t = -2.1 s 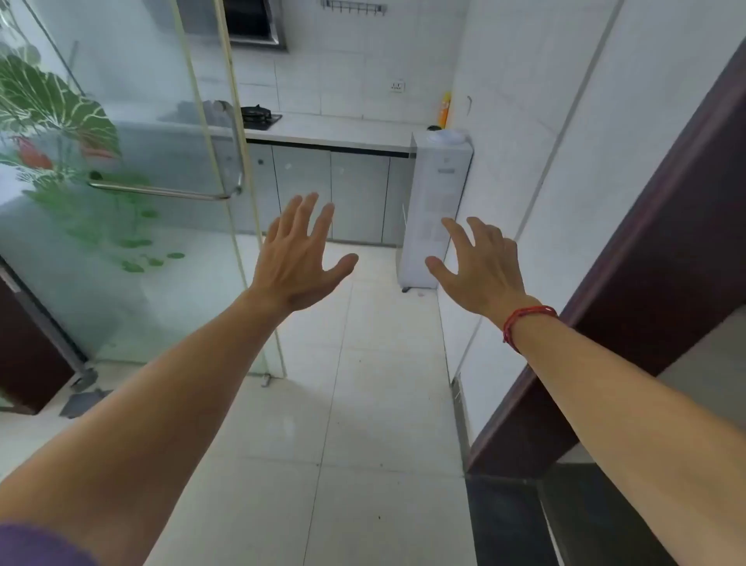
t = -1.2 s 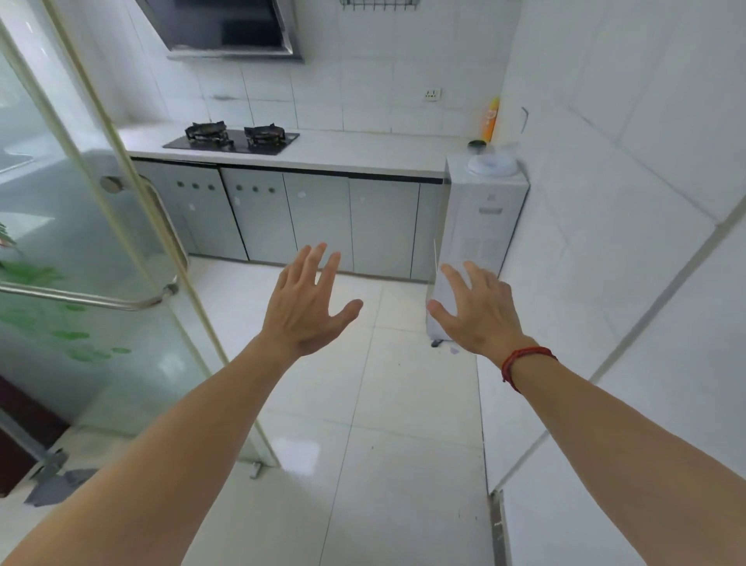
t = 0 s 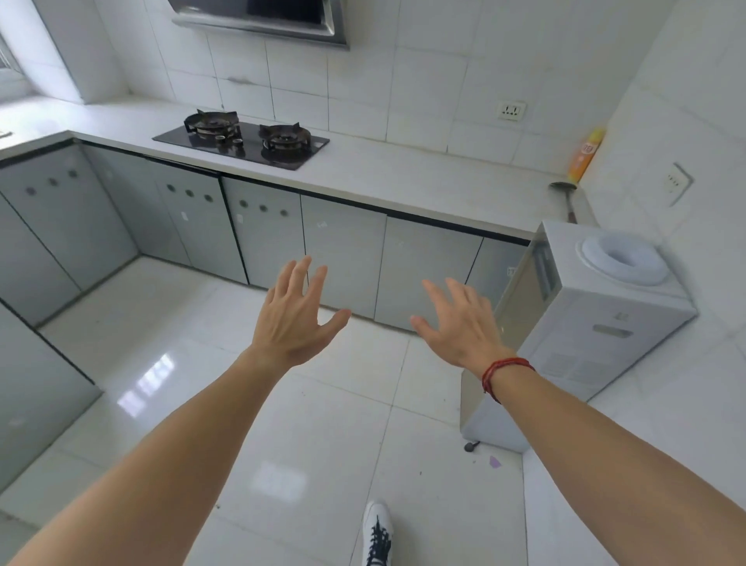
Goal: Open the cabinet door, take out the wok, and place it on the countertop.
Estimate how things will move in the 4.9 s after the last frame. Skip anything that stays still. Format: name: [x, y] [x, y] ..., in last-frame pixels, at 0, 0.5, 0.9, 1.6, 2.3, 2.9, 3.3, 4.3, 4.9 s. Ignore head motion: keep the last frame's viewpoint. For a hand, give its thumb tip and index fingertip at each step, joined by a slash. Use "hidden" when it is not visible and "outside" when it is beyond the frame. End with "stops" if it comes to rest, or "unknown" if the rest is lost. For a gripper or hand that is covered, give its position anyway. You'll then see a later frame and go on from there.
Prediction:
left hand: [345, 309]/[321, 271] [369, 214]/[349, 192] [383, 195]/[366, 177] [362, 174]/[356, 166] [368, 176]/[360, 173] [369, 191]/[368, 199] [378, 198]/[378, 205] [378, 199]/[380, 209] [367, 218]/[368, 224]
right hand: [416, 312]/[429, 278] [422, 231]/[431, 211] [424, 217]/[433, 200] [396, 196]/[410, 186] [397, 190]/[411, 184] [401, 199]/[409, 212] [399, 202]/[397, 210] [400, 202]/[394, 211] [388, 221]/[390, 221]

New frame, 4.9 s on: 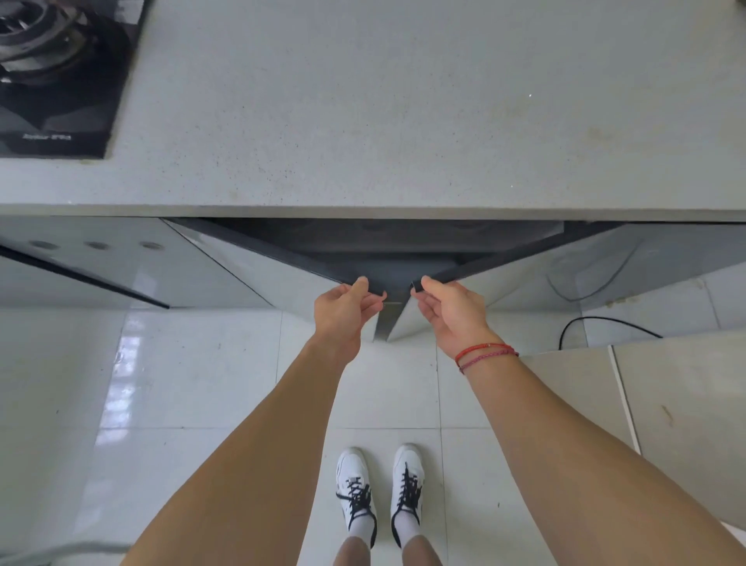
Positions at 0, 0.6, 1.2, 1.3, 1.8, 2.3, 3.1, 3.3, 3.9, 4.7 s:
grey cabinet door with black frame: [291, 278] [259, 293] [230, 323] [228, 325] [210, 326] [202, 314] stops
grey cabinet door with black frame: [490, 280] [524, 299] [537, 336] [546, 338] [569, 347] [595, 351] stops
left hand: [364, 283]/[369, 293] [316, 374]/[319, 378] [190, 444]/[188, 458] [172, 453]/[168, 473] [163, 457]/[124, 457] [223, 415]/[169, 403] [502, 355]/[439, 269] [495, 352]/[434, 271] [461, 294]/[428, 251] [424, 308]/[411, 286]
right hand: [422, 279]/[428, 284] [472, 374]/[470, 371] [582, 451]/[582, 443] [601, 457]/[603, 451] [616, 480]/[646, 469] [588, 442]/[635, 411] [564, 361]/[588, 309] [565, 346]/[590, 298] [539, 317]/[568, 290] [468, 314]/[488, 305]

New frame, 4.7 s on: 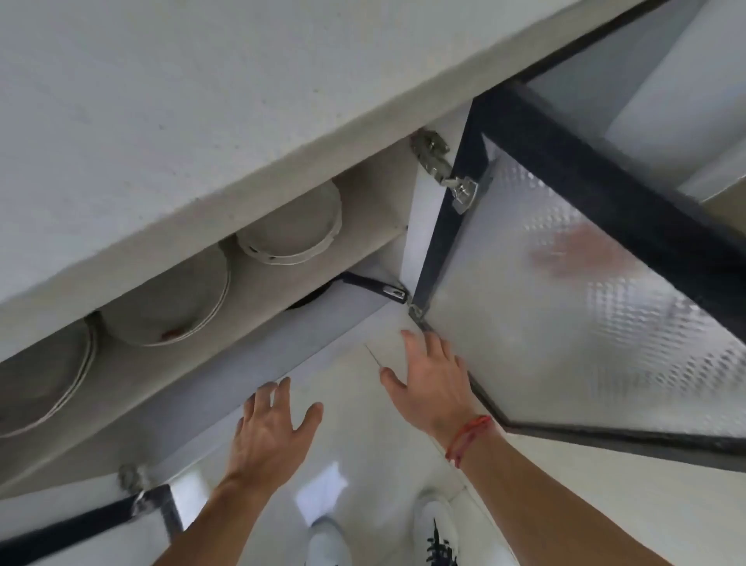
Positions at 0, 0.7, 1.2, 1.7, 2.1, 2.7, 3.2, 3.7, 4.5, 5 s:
black wok: [317, 293] [317, 293] [290, 291] [292, 300] [302, 331] [310, 374] [291, 396] [295, 452] hidden hidden
left hand: [319, 401]/[287, 373] [283, 324]/[260, 317] [264, 308]/[244, 302] [254, 306]/[238, 298] [247, 317]/[228, 314] [223, 337]/[216, 342] [184, 374]/[173, 381] [174, 441]/[170, 449] outside unknown
right hand: [384, 367]/[405, 329] [350, 310]/[359, 286] [341, 289]/[345, 272] [351, 294]/[359, 285] [373, 318]/[378, 316] [392, 346]/[397, 341] [376, 349]/[380, 345] [394, 389]/[401, 383] [497, 486]/[534, 489] outside

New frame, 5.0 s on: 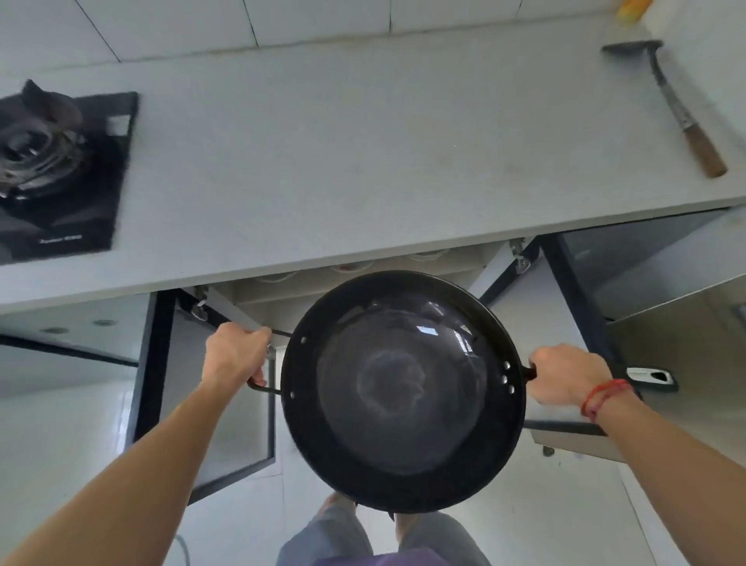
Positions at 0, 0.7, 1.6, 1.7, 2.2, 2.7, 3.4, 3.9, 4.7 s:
black wok: [402, 391] [372, 278] [334, 164] [328, 157] [324, 144] [325, 147] [326, 151] [325, 154] [328, 140]
left hand: [259, 336]/[263, 358] [178, 231]/[186, 253] [159, 127]/[170, 136] [159, 118]/[168, 127] [169, 111]/[170, 112] [180, 109]/[188, 116] [184, 110]/[195, 120] [183, 111]/[198, 129] [249, 92]/[224, 84]
right hand: [527, 375]/[534, 378] [536, 254]/[538, 250] [465, 115]/[465, 116] [453, 110]/[454, 109] [439, 103]/[440, 100] [433, 109]/[435, 106] [431, 121]/[433, 115] [434, 119]/[435, 115] [392, 84]/[405, 67]

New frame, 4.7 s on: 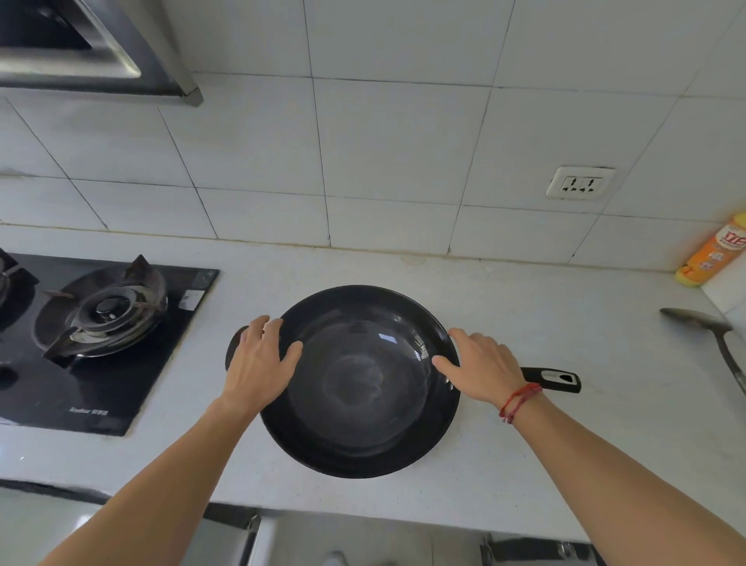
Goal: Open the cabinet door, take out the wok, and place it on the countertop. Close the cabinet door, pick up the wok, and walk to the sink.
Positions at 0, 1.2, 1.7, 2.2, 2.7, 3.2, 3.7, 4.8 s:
grey cabinet door with black frame: [542, 552] [542, 552] [542, 552] [542, 552] outside outside outside outside
left hand: [298, 342]/[280, 323] [271, 563]/[248, 483] outside outside outside outside outside outside
right hand: [435, 351]/[451, 329] [407, 555]/[436, 493] outside outside outside outside outside outside

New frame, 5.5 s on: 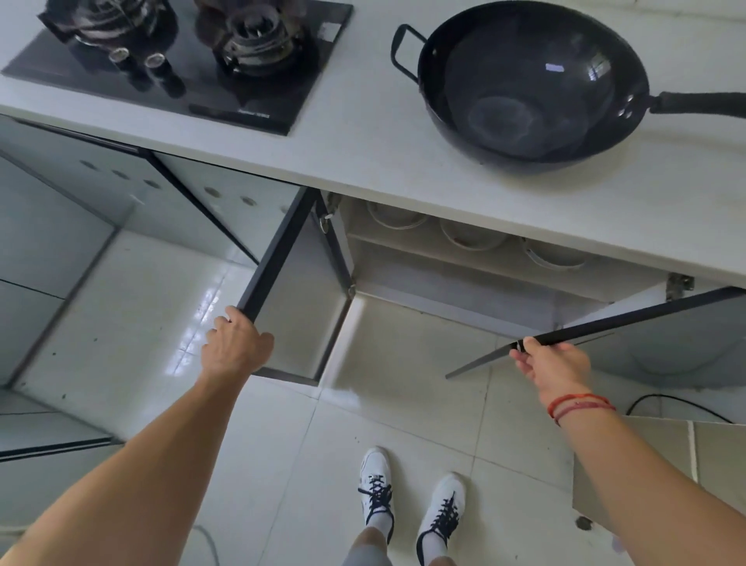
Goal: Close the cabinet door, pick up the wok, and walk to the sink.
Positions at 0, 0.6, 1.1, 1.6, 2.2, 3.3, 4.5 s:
grey cabinet door with black frame: [297, 292] [337, 293] [360, 268] [381, 256] [391, 255] [402, 262] [402, 262]
grey cabinet door with black frame: [589, 338] [598, 330] [592, 320] [579, 305] [574, 301] [557, 302] [557, 302]
left hand: [262, 338]/[238, 328] [334, 328]/[332, 333] [422, 284]/[422, 295] [475, 218]/[462, 242] [478, 205]/[468, 222] [481, 205]/[467, 222] [593, 190]/[500, 101]
right hand: [526, 340]/[526, 345] [526, 337]/[533, 336] [521, 294]/[521, 309] [539, 222]/[526, 259] [534, 210]/[526, 235] [565, 230]/[553, 262] [710, 188]/[745, 116]

